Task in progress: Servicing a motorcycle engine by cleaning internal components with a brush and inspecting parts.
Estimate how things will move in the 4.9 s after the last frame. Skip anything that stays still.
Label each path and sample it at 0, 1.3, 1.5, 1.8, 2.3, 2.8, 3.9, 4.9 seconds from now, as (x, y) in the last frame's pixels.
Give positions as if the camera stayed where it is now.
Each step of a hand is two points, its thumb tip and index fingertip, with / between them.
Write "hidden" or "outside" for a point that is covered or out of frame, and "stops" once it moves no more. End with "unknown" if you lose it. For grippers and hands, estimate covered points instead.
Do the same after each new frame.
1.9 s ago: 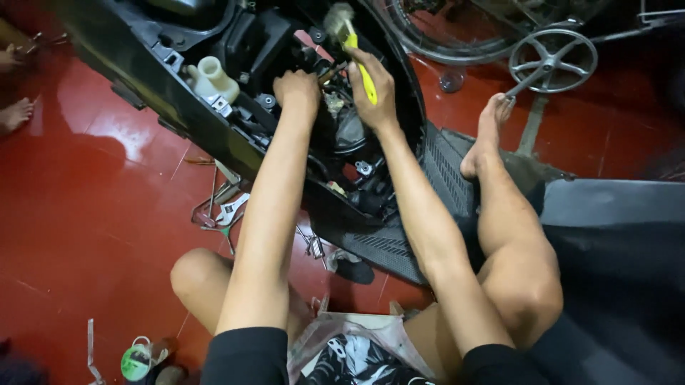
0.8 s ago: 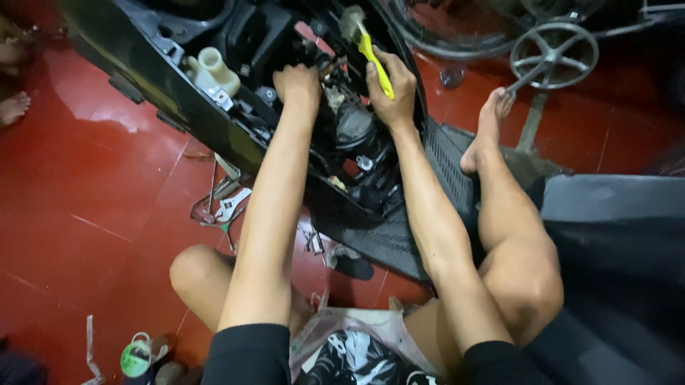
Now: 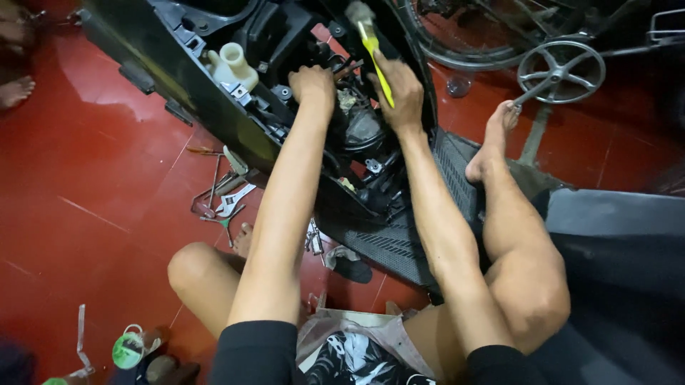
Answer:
yellow-handled brush: (374, 51) (405, 56) (396, 44) (404, 48) (379, 37) (389, 50) (380, 43) (374, 68)
rusty Y-shaped socket wrench: (338, 73) (367, 66) (371, 65) hidden hidden hidden (359, 69) (342, 70)
left hand: (322, 81)/(327, 78) (348, 67)/(345, 58) (354, 73)/(345, 59) (361, 71)/(347, 60) (361, 93)/(337, 73) (349, 79)/(336, 70) (343, 78)/(336, 65) (341, 73)/(339, 61)
right hand: (372, 76)/(378, 52) (398, 53)/(394, 40) (399, 51)/(395, 37) (400, 44)/(397, 32) (385, 45)/(384, 37) (386, 52)/(386, 41) (382, 55)/(379, 36) (378, 75)/(376, 68)

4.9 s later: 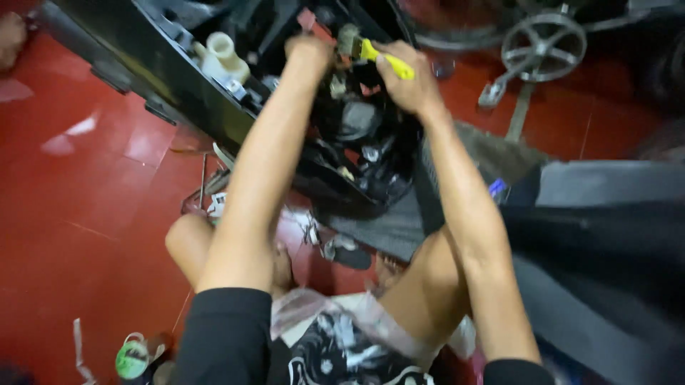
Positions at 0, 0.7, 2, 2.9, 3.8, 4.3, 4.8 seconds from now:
yellow-handled brush: (374, 53) (376, 97) (361, 117) (410, 117) (431, 110) (423, 122) (426, 120)
rusty Y-shaped socket wrench: (334, 58) (337, 67) (336, 66) (346, 98) (371, 97) (357, 83) (348, 82)
left hand: (333, 61)/(330, 48) (321, 69)/(323, 59) (328, 74)/(323, 60) (339, 110)/(333, 106) (361, 110)/(356, 109) (358, 99)/(353, 63) (346, 104)/(338, 93)
right hand: (379, 60)/(375, 53) (372, 95)/(378, 103) (359, 111)/(364, 118) (411, 110)/(412, 117) (438, 94)/(427, 105) (428, 103)/(423, 122) (431, 101)/(423, 117)

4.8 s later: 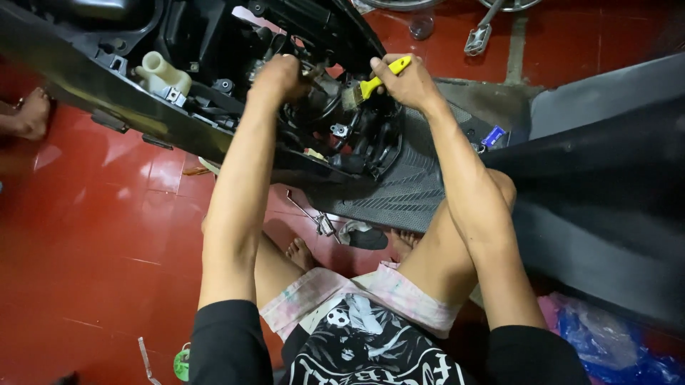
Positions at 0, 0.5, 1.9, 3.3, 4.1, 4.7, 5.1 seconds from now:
yellow-handled brush: (376, 81) (377, 81) (376, 78) (370, 75) (380, 68) (369, 85) (375, 81)
rusty Y-shaped socket wrench: (302, 67) (310, 59) (311, 62) (308, 58) (305, 64) (315, 73) (301, 82)
left hand: (305, 89)/(297, 81) (312, 59)/(309, 65) (311, 67)/(314, 41) (298, 68)/(297, 65) (294, 67)/(293, 68) (296, 69)/(299, 70) (299, 100)/(297, 83)
right hand: (371, 61)/(374, 80) (373, 61)/(373, 78) (373, 64)/(377, 75) (368, 71)/(372, 74) (373, 66)/(380, 69) (366, 75)/(371, 85) (371, 70)/(378, 79)

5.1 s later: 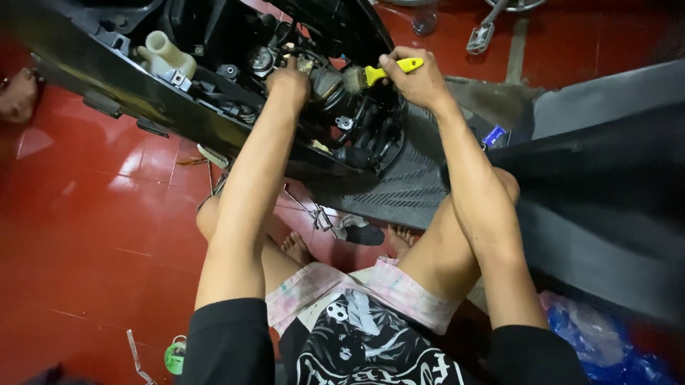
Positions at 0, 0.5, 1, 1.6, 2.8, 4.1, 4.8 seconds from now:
yellow-handled brush: (382, 72) (382, 72) (384, 71) (384, 71) (366, 83) (392, 55) (390, 58)
rusty Y-shaped socket wrench: (303, 71) (307, 60) (298, 59) (312, 68) (305, 79) (320, 59) (321, 48)
left hand: (300, 90)/(298, 72) (299, 62)/(294, 67) (286, 61)/(279, 49) (294, 69)/(291, 57) (294, 76)/(294, 73) (315, 67)/(312, 69) (303, 58)/(303, 63)
right hand: (379, 59)/(385, 70) (381, 58)/(385, 70) (382, 58)/(386, 68) (381, 58)/(386, 70) (362, 73)/(368, 81) (390, 45)/(393, 56) (389, 48)/(393, 59)

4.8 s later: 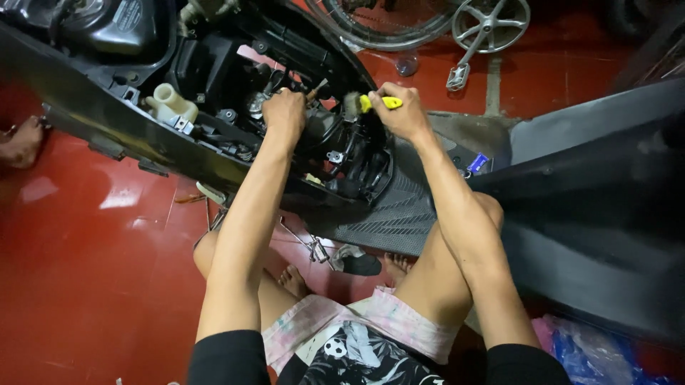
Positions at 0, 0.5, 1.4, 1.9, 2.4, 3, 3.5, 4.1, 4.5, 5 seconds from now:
yellow-handled brush: (371, 103) (365, 103) (373, 104) (366, 107) (369, 106) (368, 104) (348, 120) (338, 129) (347, 126) (365, 111)
rusty Y-shaped socket wrench: (310, 95) (307, 92) (302, 102) (313, 117) (320, 115) (309, 100) (307, 109) (305, 102) (324, 104) (320, 103)
left hand: (294, 104)/(295, 108) (293, 102)/(294, 97) (294, 107)/(294, 112) (311, 120)/(309, 120) (312, 114)/(314, 116) (296, 105)/(301, 105) (298, 112)/(295, 116) (296, 113)/(298, 113) (314, 122)/(321, 107) (314, 123)/(322, 105)
right hand: (370, 95)/(374, 103) (364, 100)/(367, 103) (370, 97)/(373, 101) (364, 101)/(367, 107) (367, 98)/(370, 104) (367, 100)/(369, 102) (348, 116)/(349, 117) (335, 121)/(341, 129) (341, 122)/(355, 130) (362, 103)/(368, 108)

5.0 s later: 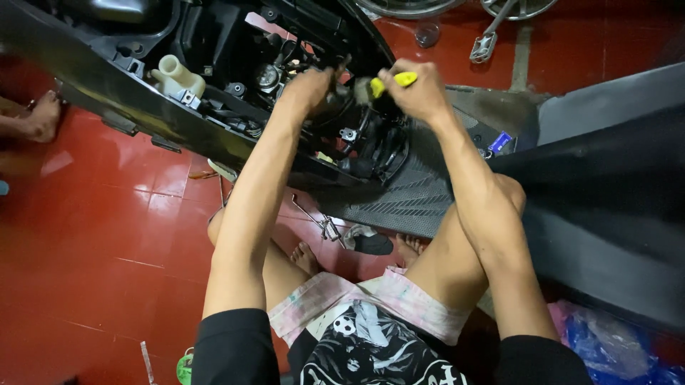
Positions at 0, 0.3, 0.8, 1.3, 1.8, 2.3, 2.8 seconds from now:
yellow-handled brush: (384, 84) (401, 70) (396, 74) (392, 77) (390, 82) stops
rusty Y-shaped socket wrench: (336, 75) (343, 57) (347, 70) (348, 89) (340, 87) (328, 73) (334, 85)
left hand: (329, 98)/(338, 77) (334, 80)/(334, 70) (333, 89)/(337, 81) (331, 101)/(342, 89) (336, 89)/(332, 86) (338, 82)/(335, 80) (331, 99)/(338, 81)
right hand: (381, 76)/(387, 81) (398, 60)/(406, 70) (391, 64)/(401, 75) (387, 69)/(397, 77) (384, 73)/(395, 79) (385, 80)/(396, 83) (382, 73)/(391, 80)

